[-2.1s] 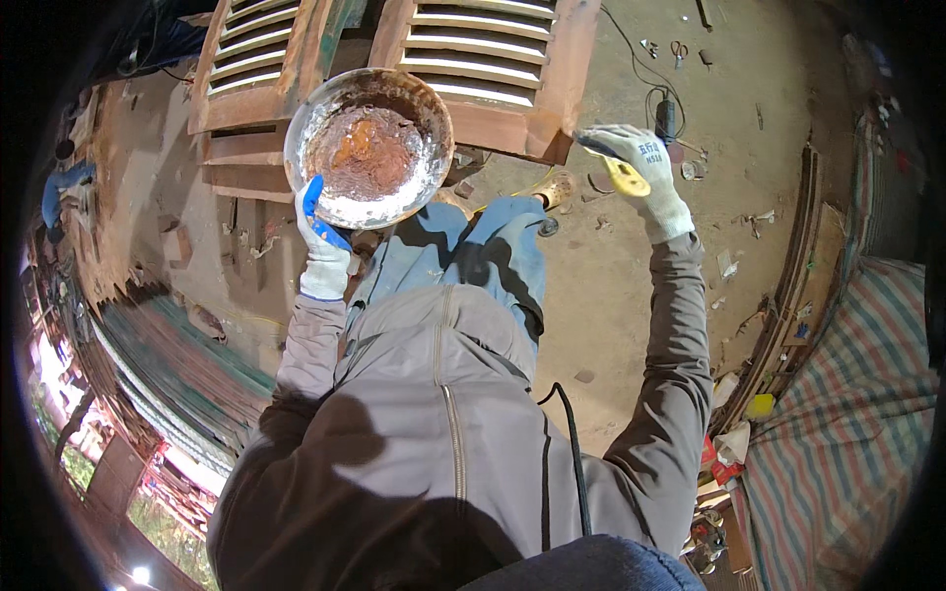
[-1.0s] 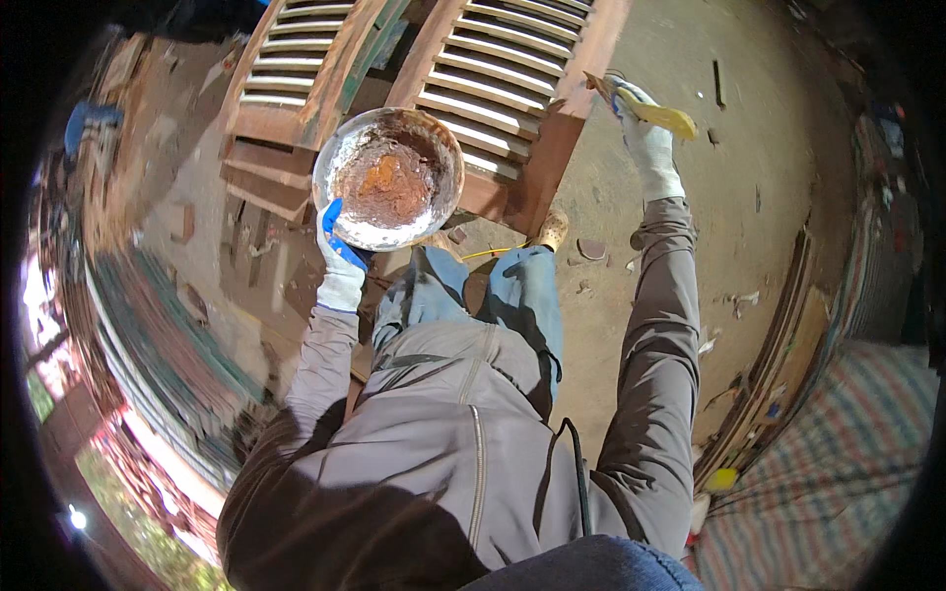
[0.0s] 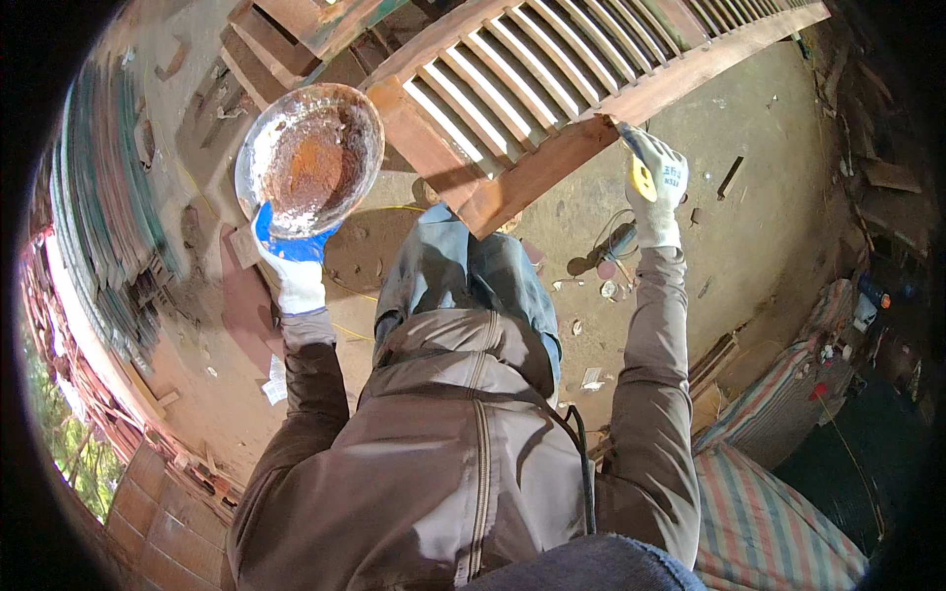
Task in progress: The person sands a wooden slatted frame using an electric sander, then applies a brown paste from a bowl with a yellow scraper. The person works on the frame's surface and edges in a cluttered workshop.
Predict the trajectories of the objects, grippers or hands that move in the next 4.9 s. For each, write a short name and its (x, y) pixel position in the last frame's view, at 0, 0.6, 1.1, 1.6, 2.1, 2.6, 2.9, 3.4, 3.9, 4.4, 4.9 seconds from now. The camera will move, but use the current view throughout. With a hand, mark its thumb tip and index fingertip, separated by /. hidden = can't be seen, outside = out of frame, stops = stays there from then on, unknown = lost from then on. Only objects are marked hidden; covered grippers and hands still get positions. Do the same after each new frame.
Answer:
metal bowl of brown paste: (310, 161) (310, 160) (312, 162) (325, 159) (332, 162) (341, 196) (332, 208) (292, 200) (268, 229) (277, 255) (282, 271)
scraper with yellow handle: (633, 157) (613, 194) (597, 189) (597, 188) (525, 183) (519, 158) (443, 267) (494, 285) (467, 148) (329, 231) (298, 245)
left hand: (273, 207)/(280, 183) (277, 208)/(285, 183) (288, 207)/(281, 185) (271, 212)/(281, 189) (301, 235)/(308, 210) (315, 258)/(323, 231) (309, 263)/(318, 233) (275, 261)/(279, 227) (268, 287)/(244, 256) (277, 303)/(254, 270) (294, 311)/(255, 276)
right hand: (622, 158)/(619, 132) (617, 187)/(613, 165) (599, 175)/(595, 154) (595, 178)/(585, 155) (512, 182)/(504, 165) (497, 150)/(490, 132) (430, 237)/(403, 214) (487, 257)/(463, 244) (454, 175)/(437, 150) (330, 239)/(298, 229) (287, 256)/(269, 240)

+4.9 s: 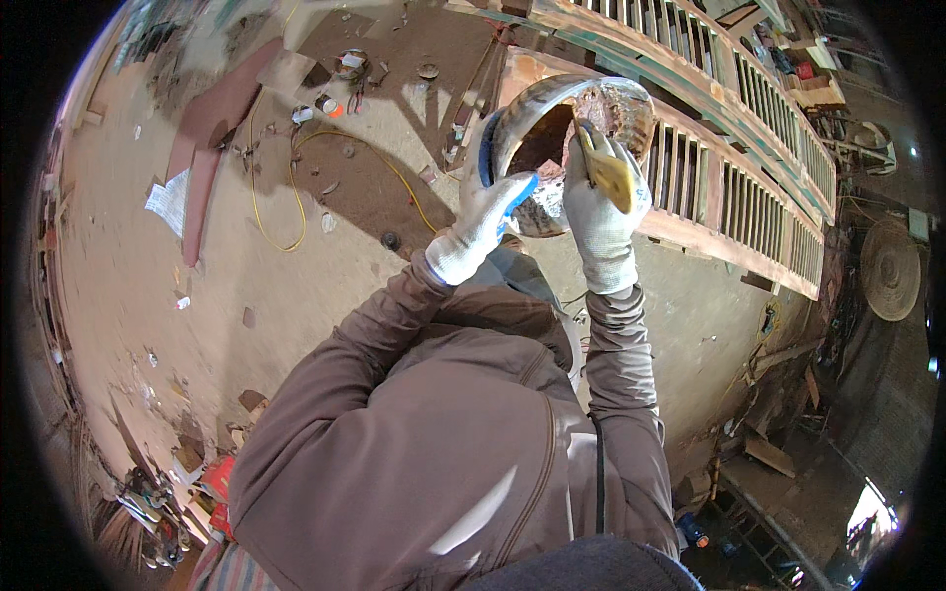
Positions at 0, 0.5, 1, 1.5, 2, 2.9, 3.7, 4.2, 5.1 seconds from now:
metal bowl of brown paste: (562, 151) (547, 170) (392, 158) (386, 166) (382, 163) (390, 156) (539, 83) (530, 81) (516, 88)
scraper with yellow handle: (597, 160) (630, 221) (589, 262) (586, 249) (606, 256) (608, 257) (645, 265) (645, 271) (642, 277)
left hand: (533, 176)/(507, 115) (508, 182)/(490, 134) (339, 184)/(348, 170) (332, 193)/(340, 182) (327, 192)/(335, 177) (333, 180)/(340, 168) (507, 73)/(515, 68) (500, 71)/(505, 67) (481, 74)/(488, 71)
right hand: (572, 149)/(581, 130) (606, 222)/(604, 203) (587, 242)/(591, 222) (578, 229)/(580, 214) (597, 237)/(600, 222) (600, 239)/(602, 223) (642, 251)/(647, 238) (643, 255)/(645, 243) (638, 260)/(638, 247)

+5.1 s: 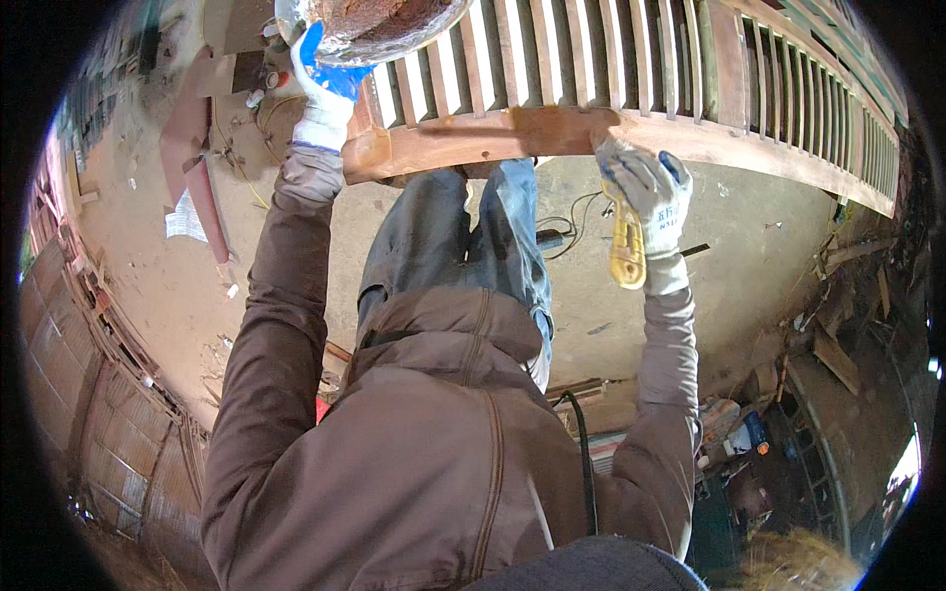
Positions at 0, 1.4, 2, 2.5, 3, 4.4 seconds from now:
metal bowl of brown paste: (372, 12) outside outside outside outside (485, 113)
scraper with yellow handle: (622, 210) (598, 174) (638, 245) (614, 160) (666, 233) (644, 251)
left hand: (307, 33)/(331, 12) (308, 19)/outside (310, 18)/outside (311, 14)/outside (312, 13)/outside (427, 150)/(413, 99)
right hand: (617, 184)/(613, 166) (608, 165)/(622, 145) (629, 220)/(647, 209) (627, 157)/(653, 147) (663, 228)/(668, 216) (616, 215)/(632, 194)

